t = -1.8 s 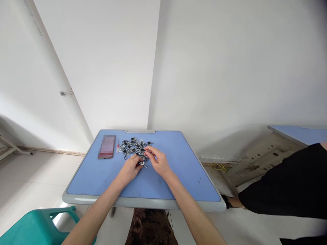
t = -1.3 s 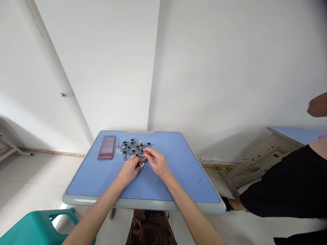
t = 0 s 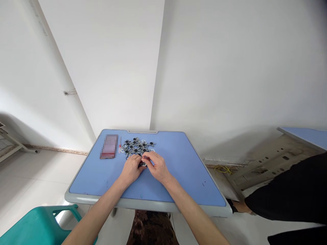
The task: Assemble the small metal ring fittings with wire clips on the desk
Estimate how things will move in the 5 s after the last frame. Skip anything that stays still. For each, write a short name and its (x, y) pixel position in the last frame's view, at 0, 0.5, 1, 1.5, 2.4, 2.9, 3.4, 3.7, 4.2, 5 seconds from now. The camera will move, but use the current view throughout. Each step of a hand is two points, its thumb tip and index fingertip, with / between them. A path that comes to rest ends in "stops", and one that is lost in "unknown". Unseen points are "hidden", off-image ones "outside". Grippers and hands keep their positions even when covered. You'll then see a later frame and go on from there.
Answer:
small red-handled screwdriver: (144, 157) (144, 157) (144, 156) (148, 153) (146, 154) (147, 156) (150, 151) (145, 154) (147, 153) (150, 151)
right hand: (144, 158)/(141, 158) (146, 157)/(139, 151) (145, 155)/(141, 154) (150, 153)/(147, 149) (147, 153)/(145, 152) (146, 154)/(144, 154) (150, 152)/(149, 145) (147, 156)/(144, 150) (144, 158)/(141, 153) (151, 152)/(150, 149)

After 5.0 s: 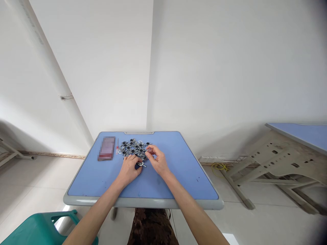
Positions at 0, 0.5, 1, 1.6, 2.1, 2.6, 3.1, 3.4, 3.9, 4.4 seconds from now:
small red-handled screwdriver: (147, 151) (145, 153) (146, 152) (145, 152) (142, 156) hidden hidden hidden (149, 152) (146, 155)
right hand: (147, 152)/(146, 149) (145, 154)/(143, 151) (144, 154)/(144, 152) (143, 154)/(144, 152) (141, 157)/(141, 155) (138, 156)/(138, 153) (139, 157)/(138, 157) (137, 158)/(137, 160) (146, 152)/(147, 152) (145, 153)/(145, 155)

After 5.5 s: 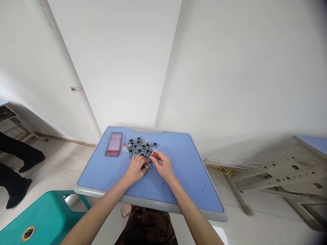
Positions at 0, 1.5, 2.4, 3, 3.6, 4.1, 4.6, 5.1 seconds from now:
small red-handled screwdriver: (153, 156) (167, 151) stops
metal ring fitting with wire clips: (147, 165) (134, 132) stops
black-centered metal ring fitting with wire clips: hidden hidden hidden hidden (141, 156) (141, 157) (150, 173) (150, 174)
left hand: (148, 167)/(149, 165) (133, 134)/(135, 132) (125, 147)/(130, 143) (134, 153)/(138, 152) (139, 157)/(143, 153) (139, 159)/(143, 156) (145, 175)/(145, 169) (139, 162)/(141, 164)
right hand: (151, 156)/(152, 158) (169, 146)/(170, 150) stops

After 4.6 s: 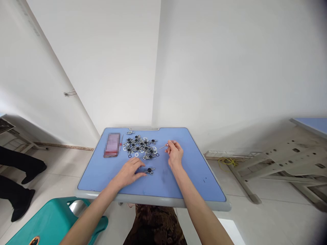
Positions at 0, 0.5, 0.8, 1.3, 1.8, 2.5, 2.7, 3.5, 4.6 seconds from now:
small round metal cap: hidden hidden hidden hidden (138, 153) (147, 156) (149, 156) (148, 163) hidden
left hand: (145, 173)/(145, 167) (138, 160)/(140, 162) (137, 158)/(140, 157) (145, 156)/(143, 157) (143, 152)/(143, 155) (148, 155)/(146, 159) (150, 162)/(147, 163) (147, 168)/(149, 165) (149, 170)/(144, 168)
right hand: (168, 140)/(169, 144) (167, 141)/(169, 144) (168, 141)/(169, 144) (168, 142)/(170, 139) (164, 143)/(165, 143) (149, 155)/(146, 154) (151, 153)/(150, 154) (154, 159)/(152, 161) (151, 166)/(149, 167)

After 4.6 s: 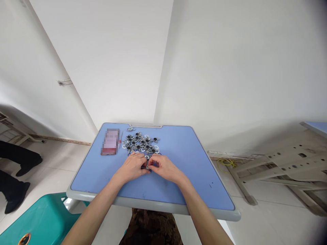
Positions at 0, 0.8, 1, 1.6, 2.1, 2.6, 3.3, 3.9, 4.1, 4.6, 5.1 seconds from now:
left hand: (149, 171)/(144, 168) (140, 154)/(142, 155) (136, 153)/(139, 154) (133, 156)/(134, 156) (141, 151)/(137, 152) (149, 153)/(147, 156) (148, 155)/(146, 158) (146, 170)/(147, 163) (147, 170)/(148, 165) (145, 168)/(147, 165) (145, 167)/(146, 166)
right hand: (152, 167)/(150, 168) (158, 153)/(156, 155) (158, 153)/(157, 155) (159, 151)/(157, 152) (154, 154)/(152, 154) (151, 155)/(152, 158) (151, 157)/(148, 155) (154, 164)/(151, 162) (155, 166)/(151, 164) (152, 167)/(148, 165) (150, 168)/(146, 166)

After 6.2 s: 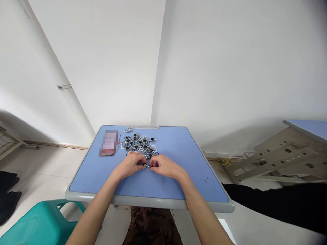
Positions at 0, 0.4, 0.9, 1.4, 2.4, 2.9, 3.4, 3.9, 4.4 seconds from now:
left hand: (145, 167)/(146, 165) (134, 153)/(138, 153) (136, 160)/(139, 160) (136, 157)/(140, 158) (134, 154)/(138, 155) (141, 165)/(146, 163) (144, 167)/(146, 165) (143, 166)/(145, 165) (141, 154)/(143, 154)
right hand: (153, 169)/(152, 169) (154, 157)/(153, 160) (154, 158)/(151, 157) (152, 161)/(152, 162) (154, 160)/(152, 161) (153, 163)/(150, 163) (152, 167)/(151, 168) (152, 168)/(152, 169) (153, 157)/(149, 155)

